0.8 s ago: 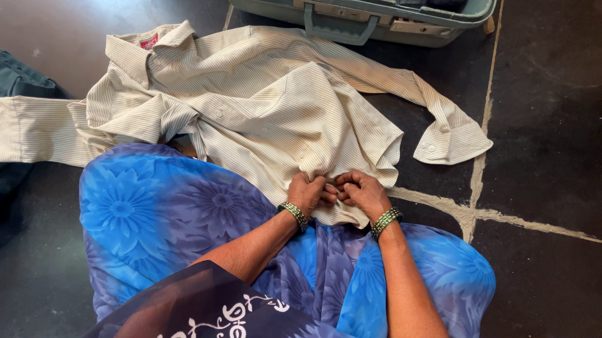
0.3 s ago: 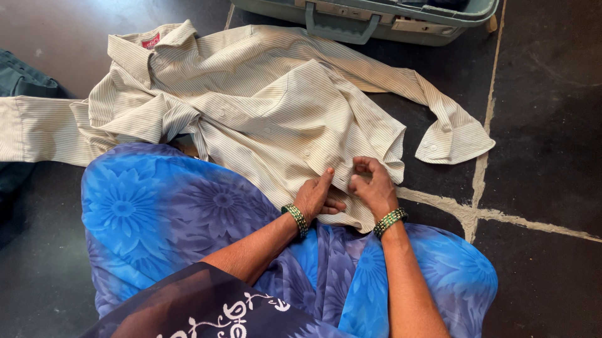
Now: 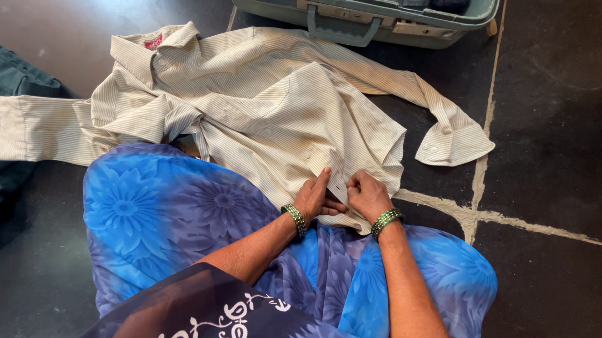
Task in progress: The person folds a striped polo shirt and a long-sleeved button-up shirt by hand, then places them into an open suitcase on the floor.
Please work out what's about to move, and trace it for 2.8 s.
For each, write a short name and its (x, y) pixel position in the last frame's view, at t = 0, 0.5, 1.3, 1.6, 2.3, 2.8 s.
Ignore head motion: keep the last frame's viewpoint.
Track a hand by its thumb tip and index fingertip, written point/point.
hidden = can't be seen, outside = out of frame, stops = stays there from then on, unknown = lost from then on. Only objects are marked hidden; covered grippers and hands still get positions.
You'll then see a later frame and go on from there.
cream striped long-sleeved button-up shirt: (266, 109) (268, 109) (271, 113) (268, 116) (261, 122) (257, 122)
left hand: (325, 166)/(335, 188) (327, 168)/(333, 189) (318, 166)/(314, 170) (314, 175)/(308, 179) (293, 189)/(291, 189) (291, 183)/(290, 185)
right hand: (351, 188)/(352, 184) (352, 192)/(351, 179) (337, 181)/(335, 169) (323, 182)/(315, 170) (304, 185)/(304, 183) (298, 181)/(301, 177)

